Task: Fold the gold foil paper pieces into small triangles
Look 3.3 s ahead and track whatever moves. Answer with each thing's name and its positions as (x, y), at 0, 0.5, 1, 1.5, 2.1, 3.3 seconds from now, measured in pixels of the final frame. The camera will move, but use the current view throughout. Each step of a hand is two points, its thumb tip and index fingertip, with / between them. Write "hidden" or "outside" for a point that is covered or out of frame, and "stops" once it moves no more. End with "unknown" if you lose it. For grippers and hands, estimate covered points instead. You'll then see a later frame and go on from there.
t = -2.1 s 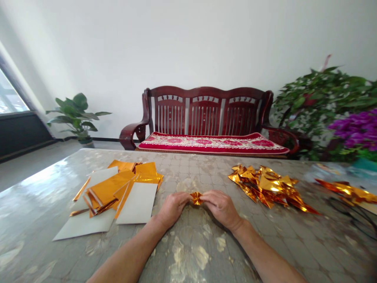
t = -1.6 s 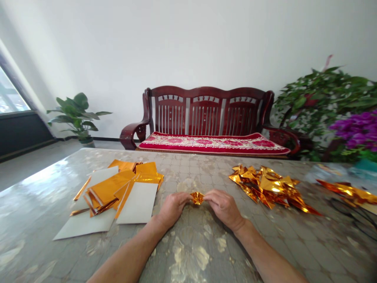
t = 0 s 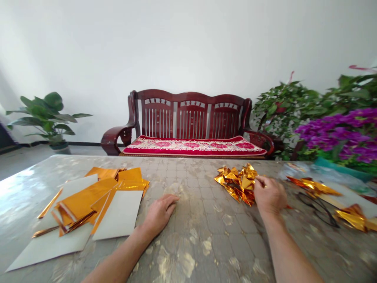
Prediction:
single gold foil sheet with white back: (120, 214) (120, 214) (128, 224) (125, 216) (135, 218) (174, 205)
stack of white-backed gold foil sheets: (102, 213) (102, 213) (102, 213) (111, 216) (122, 219) (160, 210)
left hand: (173, 205)/(180, 202) (169, 202)/(177, 197) (139, 197)/(142, 190) (128, 209)/(121, 197) (124, 203)/(123, 195) (161, 209)/(167, 196)
right hand: (260, 179)/(257, 178) (252, 180)/(247, 174) (212, 195)/(203, 195) (211, 195)/(203, 197) (154, 240)/(147, 218) (160, 191)/(157, 192)

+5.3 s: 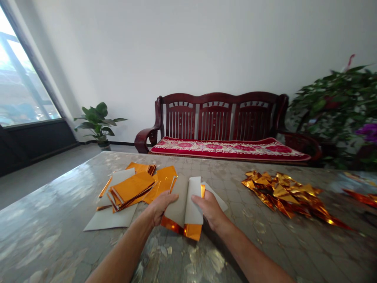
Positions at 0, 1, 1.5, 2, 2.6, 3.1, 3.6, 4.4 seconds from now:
stack of white-backed gold foil sheets: (184, 204) (185, 202) (167, 197) (167, 197) (167, 197) (167, 197) (167, 197) (175, 193)
loose stack of white-backed gold foil sheets: (132, 189) (132, 189) (128, 189) (135, 188) (134, 191) (130, 189) (135, 199) (137, 201)
left hand: (182, 195)/(183, 193) (184, 192)/(182, 188) (146, 185)/(146, 177) (136, 194)/(137, 190) (133, 189)/(138, 187) (120, 175)/(126, 172) (131, 192)/(132, 184) (136, 195)/(135, 194)
right hand: (191, 196)/(189, 192) (194, 191)/(191, 186) (195, 201)/(189, 193) (195, 203)/(187, 200) (195, 205)/(187, 202) (194, 205)/(187, 203) (194, 206)/(186, 203) (161, 230)/(158, 209)

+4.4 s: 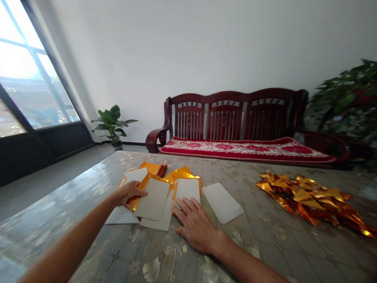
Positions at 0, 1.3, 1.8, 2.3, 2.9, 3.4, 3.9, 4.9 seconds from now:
stack of white-backed gold foil sheets: (187, 193) (189, 195) (189, 195) (189, 195) (189, 195) (188, 197) (183, 194) (171, 190)
loose stack of white-backed gold foil sheets: (152, 200) (136, 185) (138, 185) (136, 185) (133, 185) stops
flat white-backed foil sheet: (122, 215) (122, 215) (136, 212) (141, 213) stops
left hand: (150, 193)/(148, 192) (134, 183)/(126, 182) (137, 183)/(129, 185) unknown
right hand: (175, 229)/(171, 208) (175, 227)/(173, 214) (176, 227)/(173, 214) (176, 227)/(173, 215) (176, 227)/(173, 215) (189, 209)/(185, 199) (189, 212)/(181, 202) (236, 218)/(225, 199)

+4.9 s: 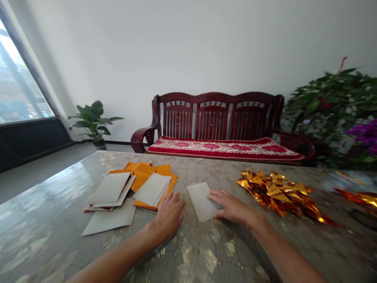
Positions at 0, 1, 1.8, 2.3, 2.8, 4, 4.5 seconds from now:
single gold foil sheet with white back: (203, 201) (204, 198) (203, 195) stops
left hand: (181, 209)/(184, 204) (193, 201)/(193, 188) (194, 202)/(194, 192) (193, 201)/(192, 191) unknown
right hand: (216, 215)/(207, 197) (206, 213)/(208, 208) (201, 211)/(200, 206) (207, 205)/(204, 211) (213, 205)/(211, 208) (208, 204)/(207, 208) (211, 203)/(209, 207)

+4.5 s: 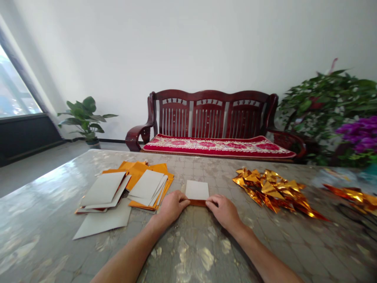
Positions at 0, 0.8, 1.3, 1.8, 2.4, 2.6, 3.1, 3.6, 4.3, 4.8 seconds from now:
single gold foil sheet with white back: (197, 193) (196, 193) (197, 193) (197, 193) (197, 193) (197, 193) (196, 192) (195, 191) (194, 195) (188, 205)
left hand: (188, 200)/(186, 206) (187, 200)/(182, 205) (188, 199)/(182, 203) (188, 199)/(182, 201) (187, 199)/(182, 201) (187, 199)/(185, 195) (193, 210)/(195, 208) (198, 215)/(197, 207) (197, 219)/(196, 219) (202, 217)/(203, 222)
right hand: (208, 202)/(206, 205) (210, 202)/(210, 206) (210, 202)/(210, 205) (210, 202)/(210, 205) (210, 202)/(211, 206) (210, 202)/(212, 206) (209, 201)/(212, 205) (204, 208)/(197, 200) (208, 207)/(208, 193) (204, 204)/(204, 198)

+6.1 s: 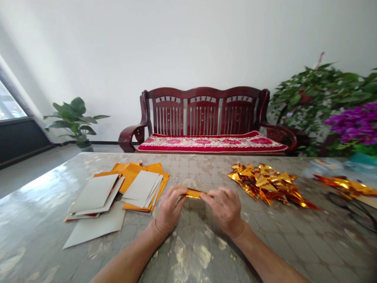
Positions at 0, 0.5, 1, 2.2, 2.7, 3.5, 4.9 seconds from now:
left hand: (185, 195)/(187, 194) (189, 202)/(189, 204) (187, 199)/(185, 205) (186, 198)/(180, 202) (193, 208)/(196, 209) (184, 211)/(187, 207) (193, 204)/(197, 193)
right hand: (208, 197)/(200, 195) (201, 203)/(200, 204) (202, 198)/(203, 204) (204, 200)/(204, 202) (204, 200)/(204, 200) (211, 211)/(204, 203) (204, 200)/(197, 191)

